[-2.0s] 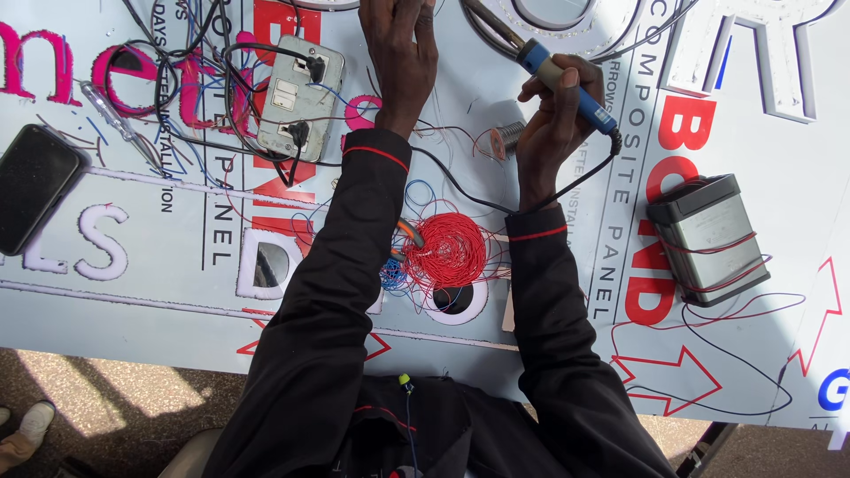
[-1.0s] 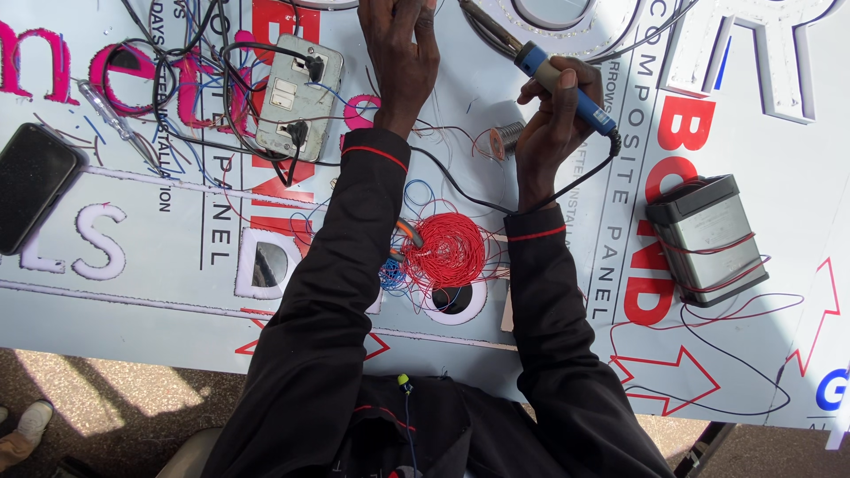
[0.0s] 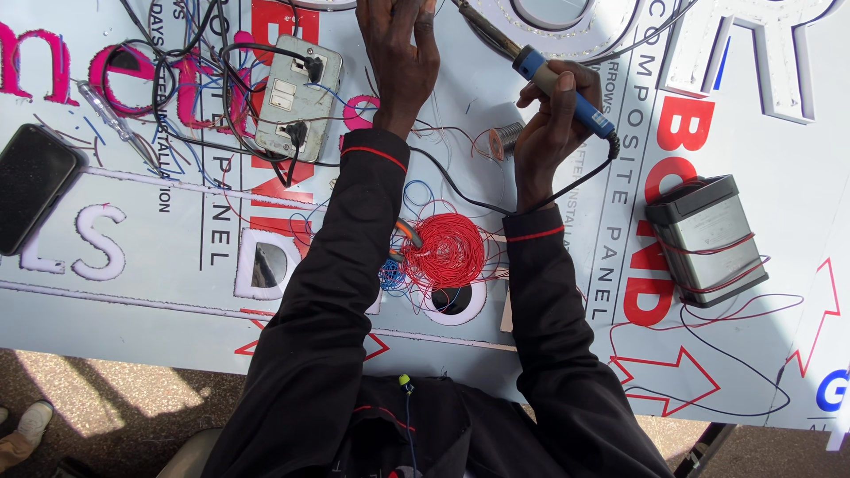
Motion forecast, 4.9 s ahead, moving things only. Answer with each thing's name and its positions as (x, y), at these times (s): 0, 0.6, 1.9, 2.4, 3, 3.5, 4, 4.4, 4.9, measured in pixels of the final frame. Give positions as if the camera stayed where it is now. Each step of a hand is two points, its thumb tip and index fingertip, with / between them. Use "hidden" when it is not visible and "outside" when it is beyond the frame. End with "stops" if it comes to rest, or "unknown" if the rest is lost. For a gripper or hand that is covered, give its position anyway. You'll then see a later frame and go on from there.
blue-handled soldering iron: (537, 69) (538, 72) (683, 51) (673, 25) outside outside outside stops
left hand: (424, 2)/outside (426, 3)/outside outside outside outside stops
right hand: (565, 79)/(553, 74) (569, 81)/(555, 76) (705, 75)/(686, 46) (689, 40)/(681, 29) outside outside outside outside outside

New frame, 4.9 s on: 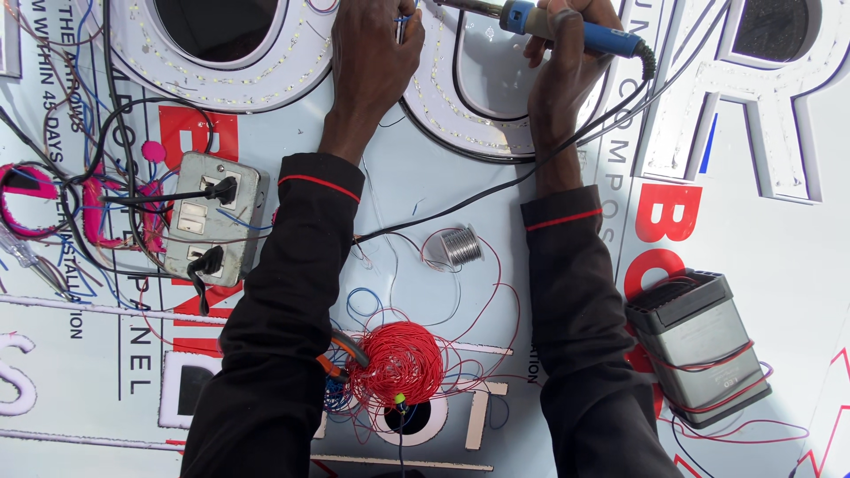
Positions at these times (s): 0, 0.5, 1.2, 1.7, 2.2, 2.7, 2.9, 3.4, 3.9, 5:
right hand: (564, 10)/(554, 17) (563, 10)/(552, 16) (563, 9)/(552, 15) (561, 10)/(549, 15) (563, 9)/(554, 15) (563, 9)/(553, 13) (565, 11)/(554, 14) (573, 15)/(571, 11) (572, 16)/(575, 13) (584, 10)/(586, 11)

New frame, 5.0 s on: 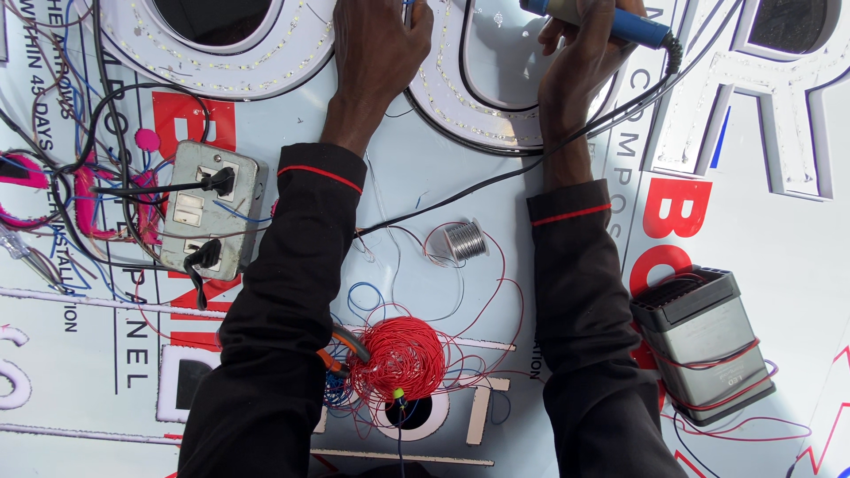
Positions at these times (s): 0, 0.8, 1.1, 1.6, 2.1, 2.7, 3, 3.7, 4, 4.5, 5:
blue-handled soldering iron: (555, 7) (601, 22) (602, 23) (577, 14) (582, 37) (483, 250) (499, 253) (515, 204) (513, 203) (511, 206) (504, 208)
short thin blue wire: (236, 214) (236, 214) (236, 214) (236, 214) (283, 222) (331, 230) (356, 154) (280, 160) (283, 139) stops
left hand: (406, 4)/(396, 14) (395, 4)/(393, 24) (395, 4)/(395, 23) (402, 10)/(393, 25) (432, 46)/outside (313, 205)/(316, 198) (355, 167)/(349, 155) (379, 122)/(390, 109) (376, 116)/(398, 99) (382, 124)/(390, 128) (384, 125)/(395, 127)
right hand: outside outside/(566, 23) outside/(565, 28) outside/(593, 1) (625, 33)/(605, 39) (517, 270)/(503, 247) (531, 277)/(517, 254) (541, 221)/(529, 201) (537, 223)/(527, 199) (537, 225)/(526, 202) (530, 226)/(519, 203)

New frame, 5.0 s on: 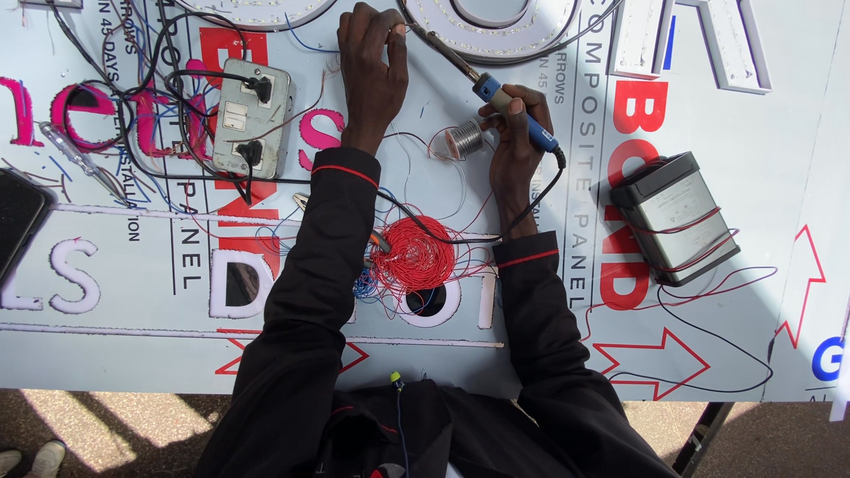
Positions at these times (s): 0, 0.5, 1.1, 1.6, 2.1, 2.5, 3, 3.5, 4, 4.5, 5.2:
left hand: (394, 27)/(402, 32) (392, 28)/(398, 34) (388, 29)/(393, 37) (386, 27)/(389, 39) (390, 29)/(391, 41) (390, 31)/(391, 41) (392, 31)/(392, 41) (390, 35)/(393, 41) (388, 34)/(391, 39) (392, 35)/(393, 33) (389, 37)/(385, 49)

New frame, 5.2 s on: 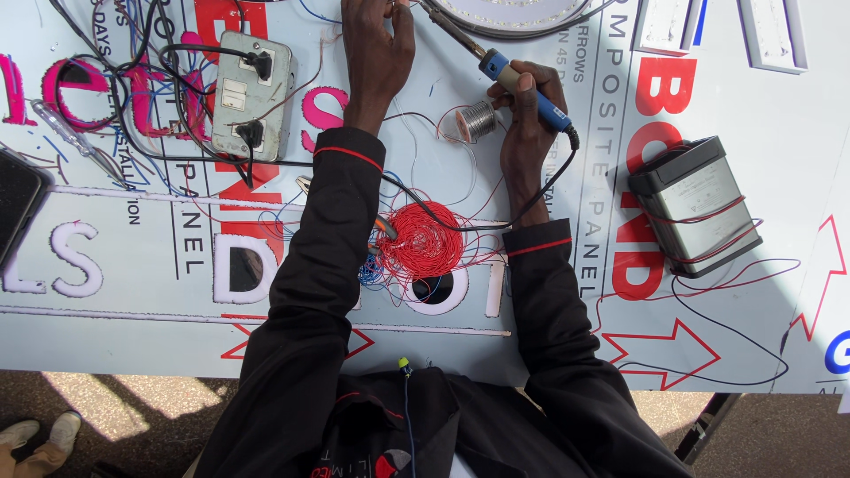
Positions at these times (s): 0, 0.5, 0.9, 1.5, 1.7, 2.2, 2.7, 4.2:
left hand: (395, 7)/(391, 20) (392, 5)/(386, 21) (391, 6)/(385, 22) (391, 8)/(384, 22) (392, 10)/(383, 23) (392, 10)/(382, 27) (393, 5)/(382, 26) (391, 10)/(375, 29)

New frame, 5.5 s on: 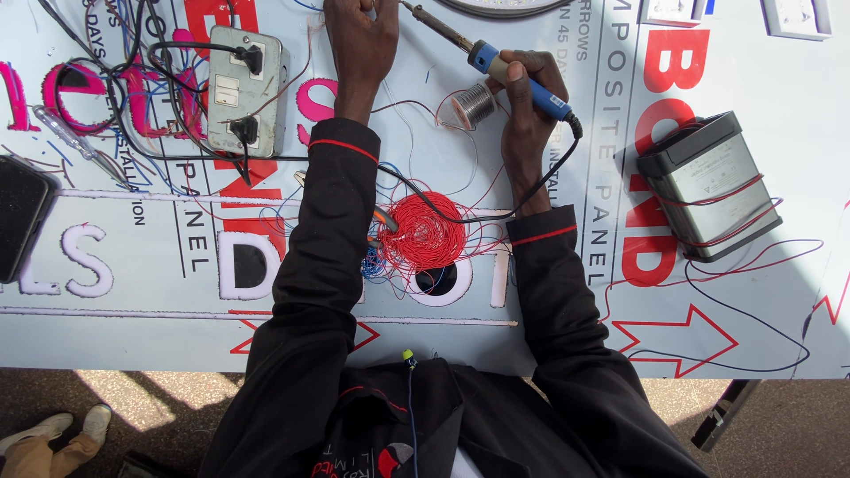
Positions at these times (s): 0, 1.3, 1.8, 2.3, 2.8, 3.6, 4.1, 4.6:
blue-handled soldering iron: (491, 64) (513, 34) (495, 57) (488, 53) (485, 54) (482, 54) stops
short thin blue wire: (311, 8) outside outside (325, 0) (322, 3) stops
left hand: outside/(361, 16) (377, 15)/(373, 23) (389, 8)/(384, 27) (384, 10)/(381, 29) (381, 13)/(380, 28) (379, 10)/(377, 31) stops
right hand: (513, 68)/(503, 61) (534, 46)/(524, 39) (519, 60)/(509, 55) (510, 57)/(501, 52) (506, 60)/(498, 52) (503, 62)/(495, 52) (500, 64)/(492, 53) (490, 67)/(489, 53)

